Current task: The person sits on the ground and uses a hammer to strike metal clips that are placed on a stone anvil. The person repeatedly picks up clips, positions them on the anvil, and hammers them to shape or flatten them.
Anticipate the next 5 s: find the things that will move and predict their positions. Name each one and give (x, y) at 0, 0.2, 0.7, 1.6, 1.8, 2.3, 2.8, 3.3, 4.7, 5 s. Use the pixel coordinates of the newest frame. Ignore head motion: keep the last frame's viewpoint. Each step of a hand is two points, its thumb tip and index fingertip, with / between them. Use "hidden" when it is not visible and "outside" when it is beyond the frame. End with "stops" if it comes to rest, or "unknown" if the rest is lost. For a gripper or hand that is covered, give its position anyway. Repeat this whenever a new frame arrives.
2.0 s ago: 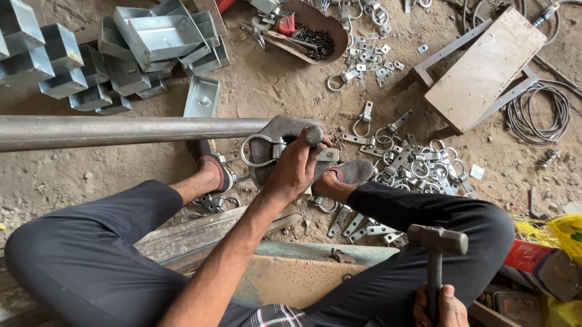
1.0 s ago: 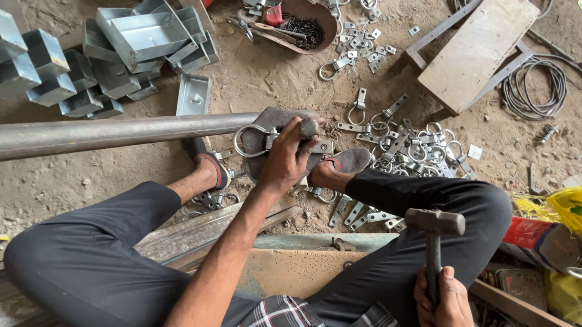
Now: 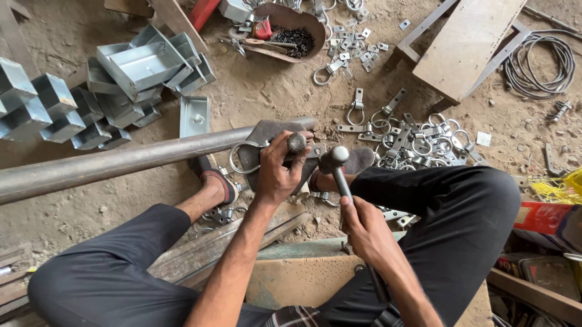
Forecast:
small sledge hammer: (344, 186) (343, 186) (340, 182) (416, 255) (414, 260) (428, 276) (425, 249) (400, 237) (403, 229) (393, 231)
steel punch: (296, 144) (299, 141) (297, 140) (288, 138) (278, 134) (278, 138) (287, 137) (294, 148) (295, 153) (296, 153)
metal clip with ring: (267, 154) (268, 152) (266, 149) (264, 150) (255, 150) (254, 157) (257, 155) (261, 156) stops
left hand: (307, 150)/(309, 140) (308, 149)/(308, 141) (310, 148)/(306, 139) (304, 145)/(297, 138) (293, 143)/(289, 134) (292, 149)/(286, 142) (301, 148)/(293, 140) (306, 150)/(299, 145) (305, 161)/(300, 154) (306, 163)/(301, 151)
right hand: (343, 197)/(346, 223) (343, 196)/(345, 221) (340, 197)/(339, 222) (424, 301)/(422, 288) (419, 306)/(417, 289) (435, 304)/(414, 323) (440, 288)/(425, 283) (408, 254)/(396, 256) (415, 251)/(399, 274) (395, 254)/(394, 272)

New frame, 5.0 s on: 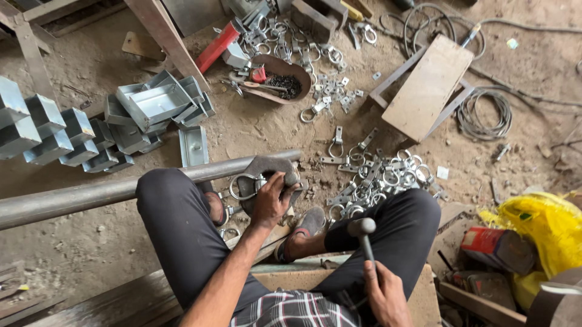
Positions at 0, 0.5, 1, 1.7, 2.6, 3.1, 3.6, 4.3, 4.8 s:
small sledge hammer: (366, 243) (493, 244) (384, 228) (384, 243) (384, 242) (383, 242) (503, 207) (393, 258) (389, 254)
steel punch: (288, 180) (301, 186) (283, 177) (272, 173) (278, 174) (299, 176) (304, 178) (276, 173) (277, 170)
metal clip with ring: (261, 185) (267, 188) (265, 185) (266, 182) (265, 179) (267, 181) (268, 181) (272, 178) (272, 175)
left hand: (296, 188)/(293, 178) (305, 192)/(300, 179) (293, 179)/(293, 175) (285, 177)/(287, 178) (290, 177)/(291, 172) (303, 183)/(303, 176) (306, 184)/(306, 178) (286, 173)/(294, 174) (291, 173)/(292, 178)
right hand: (367, 261)/(367, 278) (374, 222)/(366, 228) (402, 251)/(379, 268) (404, 259)/(378, 276) (404, 258)/(377, 277) (384, 254)/(371, 253) (381, 209)/(381, 219) (403, 270)/(395, 265) (398, 262)/(382, 278)

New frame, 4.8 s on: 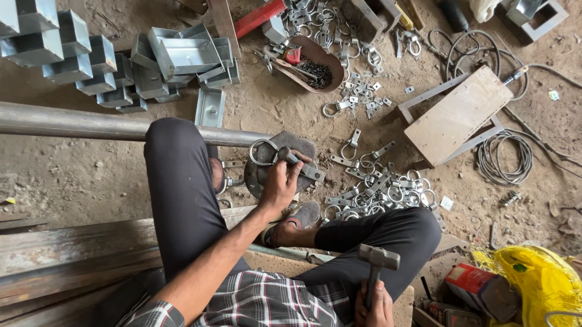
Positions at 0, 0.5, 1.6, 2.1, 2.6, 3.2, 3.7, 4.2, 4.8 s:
small sledge hammer: (376, 269) (370, 263) (371, 247) (364, 257) (365, 258) (357, 253) (484, 285) (377, 259) (369, 258)
steel punch: (287, 155) (308, 164) (298, 167) (286, 157) (291, 154) (309, 167) (313, 173) (297, 158) (301, 149)
metal clip with ring: (281, 159) (280, 158) (283, 158) (283, 155) (284, 155) (282, 156) (282, 159) (290, 149) (289, 152)
left hand: (301, 163)/(300, 168) (313, 173)/(312, 167) (304, 170)/(308, 168) (299, 163)/(304, 163) (302, 162)/(305, 162) (315, 172)/(313, 171) (312, 175)/(315, 170) (307, 161)/(313, 161) (311, 157)/(315, 155)
right hand: (383, 278)/(362, 289) (376, 274)/(358, 286) (374, 263)/(356, 272) (367, 268)/(352, 280) (368, 268)/(352, 283) (356, 263)/(346, 279) (355, 214)/(356, 223) (377, 271)/(359, 283) (371, 270)/(354, 282)

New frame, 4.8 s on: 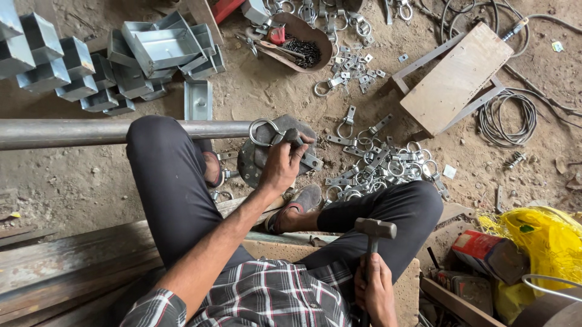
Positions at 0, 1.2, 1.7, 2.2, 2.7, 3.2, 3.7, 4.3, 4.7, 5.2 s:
small sledge hammer: (374, 242) (364, 158) (380, 253) (389, 258) (384, 219) (338, 125) (306, 116) (270, 112) (290, 119) (301, 124)
steel punch: (293, 137) (323, 154) (296, 145) (323, 139) (300, 140) (287, 175) (296, 179) (292, 178) (287, 185) (273, 172)
metal clip with ring: (281, 142) (284, 150) (296, 135) (317, 129) (314, 132) (305, 142) (294, 146) (273, 144) (280, 151) (281, 145)
hexagonal anvil block: (286, 144) (286, 144) (289, 142) (299, 133) (295, 135) (295, 135) (278, 143) (267, 146) (275, 155) (274, 152)
left hand: (304, 144)/(308, 142) (319, 154)/(320, 149) (301, 146)/(309, 143) (312, 132)/(318, 126) (297, 147)/(302, 144) (293, 164)/(298, 156) (297, 176)/(296, 168) (299, 178)/(293, 167) (286, 183)/(286, 172) (274, 172)/(273, 162)
right hand: (377, 253)/(361, 266) (370, 191)/(373, 182) (385, 265)/(367, 278) (390, 273)/(372, 285) (371, 219)/(365, 229) (323, 134)/(335, 140) (306, 136)/(313, 132) (280, 129)/(284, 123) (293, 136)/(301, 137) (295, 145)/(306, 146)

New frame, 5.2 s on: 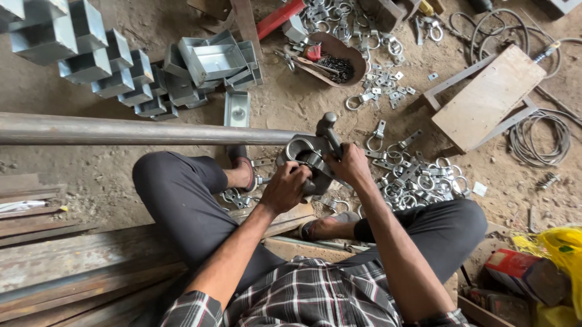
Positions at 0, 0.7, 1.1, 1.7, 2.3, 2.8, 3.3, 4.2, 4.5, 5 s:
small sledge hammer: (332, 138) (313, 133) (345, 139) (358, 170) (400, 206) (425, 235) (423, 234) (373, 209) (547, 256) (394, 221)
steel punch: (306, 183) (316, 185) (280, 172) (255, 162) (288, 159) (297, 157) (302, 158) (330, 168) (332, 170) (327, 169)
metal clip with ring: (314, 158) (311, 164) (307, 166) (304, 172) (307, 170) (317, 167) (317, 167) (294, 170) (295, 169) (296, 166)
left hand: (306, 183)/(306, 174) (317, 185)/(313, 182) (286, 176)/(290, 178) (271, 175)/(259, 170) (289, 171)/(291, 168) (310, 162)/(313, 157) (315, 162)/(318, 157) (330, 177)/(331, 162) stops
right hand: (326, 158)/(336, 160) (315, 160)/(329, 151) (335, 162)/(348, 161) (334, 184)/(346, 186) (400, 217)/(389, 228) (419, 243)/(408, 255) (417, 242)/(406, 253) (376, 223)/(372, 236) (394, 202)/(391, 205) (393, 242)/(383, 252)

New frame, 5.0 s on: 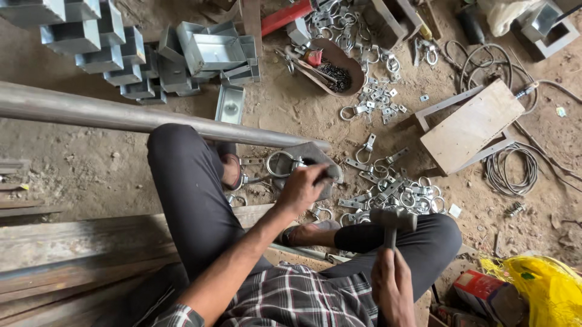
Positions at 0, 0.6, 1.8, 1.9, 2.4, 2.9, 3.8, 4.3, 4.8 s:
small sledge hammer: (391, 233) (395, 261) stops
steel punch: (331, 173) (260, 156) (265, 137) (269, 131) (321, 143) (317, 156) (314, 158) (319, 156) (331, 161)
left hand: (331, 177)/(333, 168) (264, 176)/(260, 149) (269, 149)/(270, 140) (273, 150)/(276, 136) (329, 155)/(331, 145) (325, 165)/(329, 157) (325, 166)/(324, 158) (330, 165)/(329, 159) (334, 169)/(336, 164)
right hand: (388, 254)/(376, 263) (399, 276)/(380, 282) (400, 274)/(378, 281) (400, 274)/(378, 281) (401, 276)/(378, 282) (401, 273)/(378, 280) (402, 273)/(379, 280) stops

